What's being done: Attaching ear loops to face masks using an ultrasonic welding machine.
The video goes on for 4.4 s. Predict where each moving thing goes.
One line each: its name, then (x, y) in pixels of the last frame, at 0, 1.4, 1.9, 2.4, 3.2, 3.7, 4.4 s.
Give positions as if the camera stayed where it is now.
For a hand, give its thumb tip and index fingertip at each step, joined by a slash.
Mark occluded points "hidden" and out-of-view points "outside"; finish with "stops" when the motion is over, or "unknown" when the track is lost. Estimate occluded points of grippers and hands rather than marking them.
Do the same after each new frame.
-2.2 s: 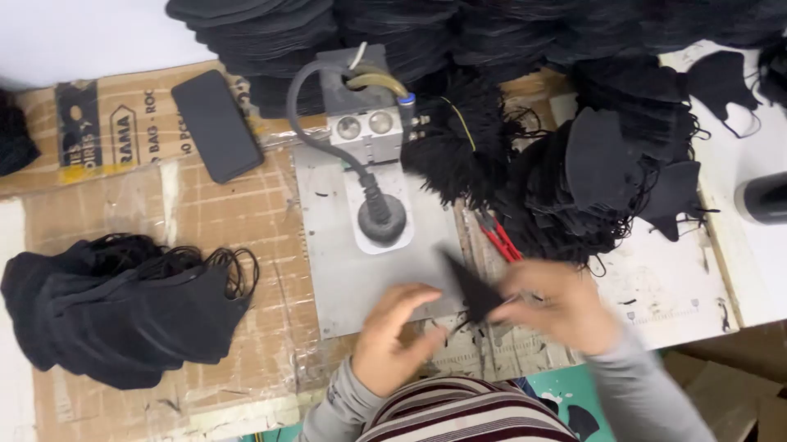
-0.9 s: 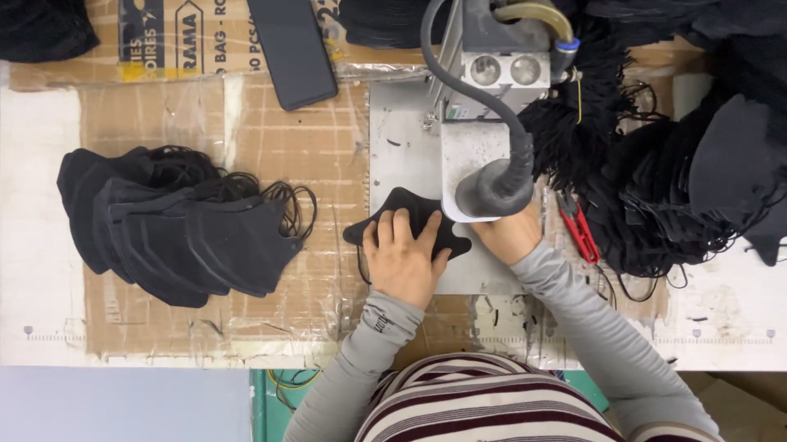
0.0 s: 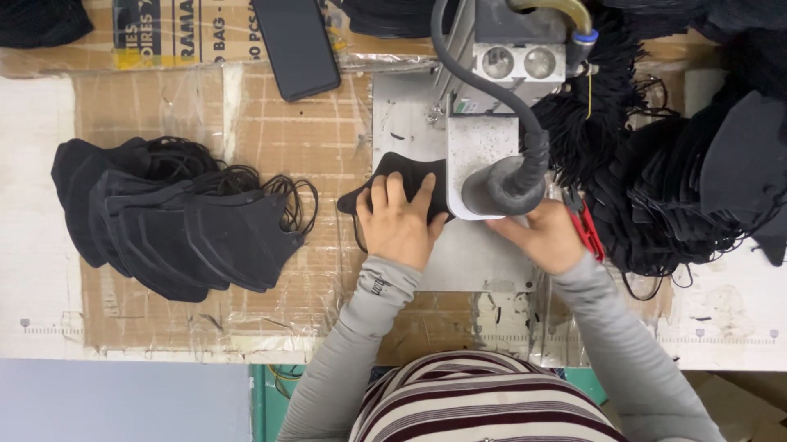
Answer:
black face mask: (403, 187) (395, 228) (247, 233) (233, 231) (252, 248) stops
black face mask: hidden hidden hidden hidden (484, 253) (417, 227) (408, 217)
left hand: (444, 218)/(430, 175) (388, 249)/(380, 209) (246, 256)/(207, 227) (284, 260)/(254, 239) (449, 303)/(457, 283) (443, 255)/(430, 226) (444, 247)/(437, 207)
right hand: (492, 226)/(485, 207) (677, 300)/(701, 285) unknown

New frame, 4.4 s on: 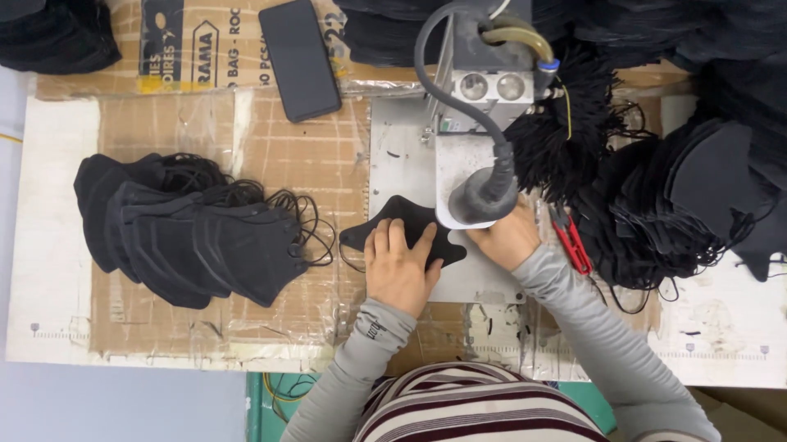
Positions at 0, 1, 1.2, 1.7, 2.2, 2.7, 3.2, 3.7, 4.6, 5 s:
black face mask: (405, 233) (402, 230) (401, 230) (399, 206) (397, 202) (393, 199) (343, 242) (269, 247) (273, 262) (273, 262)
left hand: (439, 262)/(432, 223) (437, 260)/(430, 221) (437, 259)/(430, 220) (433, 234)/(424, 195) (434, 231)/(424, 191) (434, 227)/(419, 188) (332, 263)/(317, 228) (275, 270)/(236, 244) (489, 312)/(488, 270) (428, 300)/(435, 284)
right hand: (468, 222)/(471, 208) (482, 218)/(480, 203) (483, 216)/(487, 203) (477, 237)/(474, 222) (470, 225)/(471, 202) (470, 222)/(469, 204) unknown

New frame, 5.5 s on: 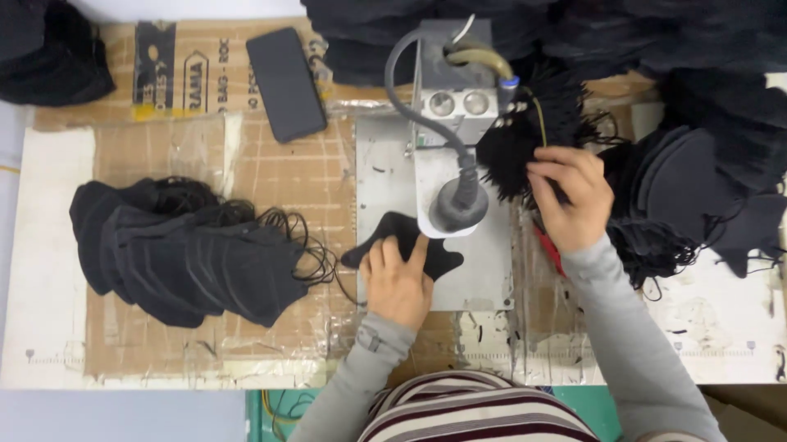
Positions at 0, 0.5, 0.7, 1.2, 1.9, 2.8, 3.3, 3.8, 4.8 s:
black face mask: (403, 247) (397, 244) (395, 241) (396, 240) (395, 239) (389, 211) (387, 206) (358, 240) (218, 236)
stack of black face masks: (191, 252) (191, 252) (191, 252) (191, 252) (191, 252) (191, 252) (191, 252) (191, 252) (178, 226)
left hand: (426, 272)/(422, 234) (420, 267)/(419, 232) (419, 266)/(419, 231) (423, 266)/(419, 230) (422, 264)/(418, 228) (423, 240)/(410, 200) (422, 237)/(408, 197) (350, 260)/(336, 226) (225, 245)/(105, 261)
right hand: (532, 177)/(533, 171) (471, 235)/(468, 221) (505, 225)/(499, 211) (464, 228)/(463, 209) (460, 223)/(461, 209) (456, 232)/(458, 211) (453, 222)/(456, 212) (524, 248)/(528, 232) (269, 261)/(227, 216)

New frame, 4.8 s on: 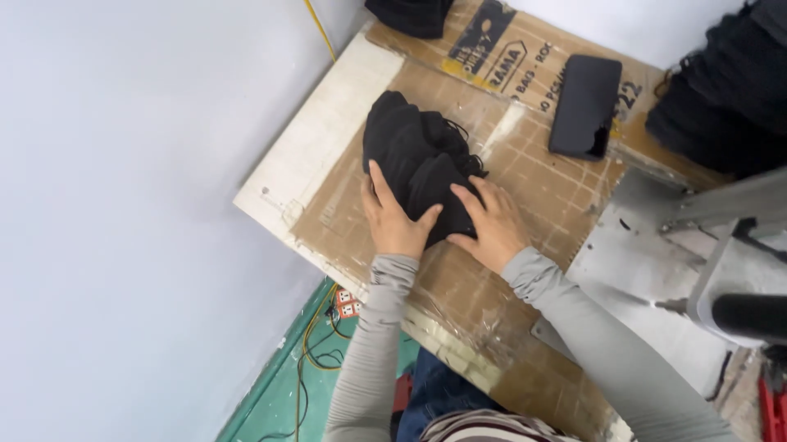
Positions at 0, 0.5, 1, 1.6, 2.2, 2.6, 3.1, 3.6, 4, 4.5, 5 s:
stack of black face masks: (421, 169) (427, 187) (408, 146) (408, 146) (446, 146) (441, 159) (440, 132) (481, 203) (498, 237) (542, 335) (486, 273)
small stack of black face masks: hidden hidden (446, 246) (479, 264) (485, 248) (485, 248) (485, 248) (485, 248) (485, 248) (485, 248) hidden
left hand: (440, 206)/(367, 160) (434, 240)/(393, 184) (460, 289)/(396, 210) (389, 159)/(342, 136) (432, 165)/(405, 130) (451, 208)/(402, 115) (457, 167)/(425, 119) (478, 198)/(477, 176) (480, 213)/(488, 199) (512, 335)/(512, 293) (481, 292)/(423, 234)
right hand: (453, 240)/(456, 186) (463, 214)/(474, 147) (482, 283)/(461, 220) (486, 266)/(472, 217) (476, 174)/(495, 87) (461, 193)/(446, 119) (441, 167)/(446, 72) (500, 188)/(510, 158) (526, 221)/(541, 215) (594, 271)/(581, 259) (494, 280)/(487, 239)

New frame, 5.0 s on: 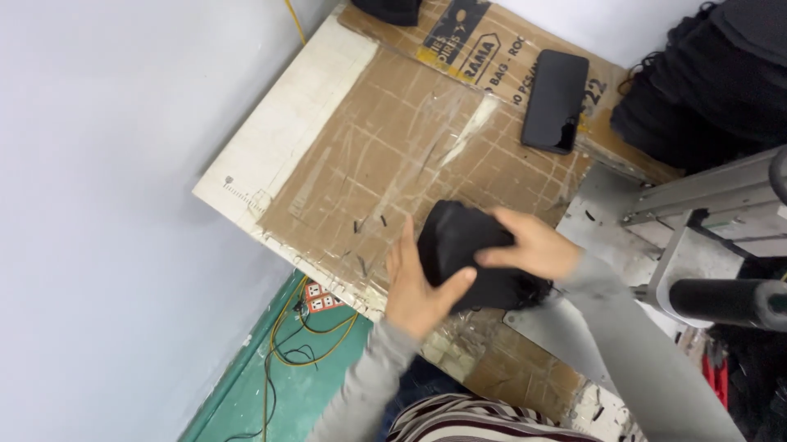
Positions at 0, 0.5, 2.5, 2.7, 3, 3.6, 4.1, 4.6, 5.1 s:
stack of black face masks: (477, 258) (481, 266) outside outside outside outside outside outside hidden
black face mask: hidden hidden hidden hidden hidden outside outside (744, 357) (600, 313)
left hand: (472, 276)/(414, 219) (463, 294)/(422, 219) outside outside (378, 100)/(365, 96) (433, 229)/(437, 218) (492, 284)/(493, 273) (609, 371)/(618, 350) (541, 336)/(560, 325)
right hand: (482, 266)/(474, 226) (472, 278)/(464, 224) unknown

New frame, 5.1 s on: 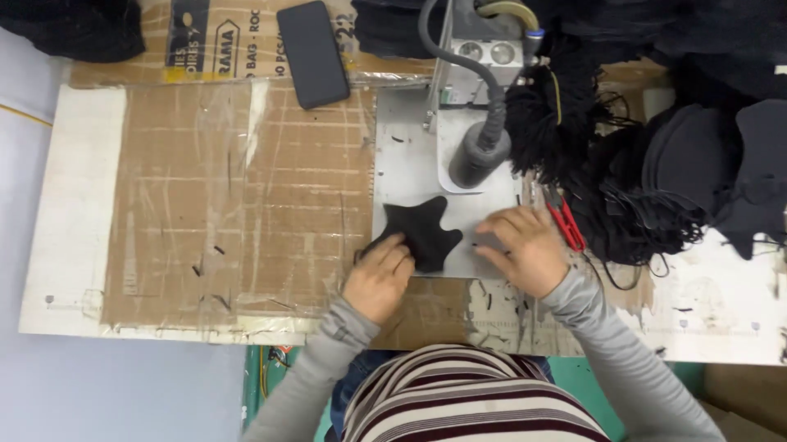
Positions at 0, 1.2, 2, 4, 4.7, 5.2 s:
black face mask: (416, 233) (414, 214) (408, 194) (304, 205) (294, 223) (294, 223)
black face mask: (689, 153) (689, 153) (689, 153) outside (467, 232) (474, 257)
left hand: (407, 273)/(413, 256) (448, 245)/(440, 204) (442, 223)/(432, 182) (356, 201)/(340, 184) (435, 246)/(441, 225) (447, 272)/(451, 259)
right hand: (483, 252)/(483, 238) (461, 209)/(467, 195) (489, 226)/(475, 213) outside (484, 272)/(491, 242) (501, 270)/(510, 256)

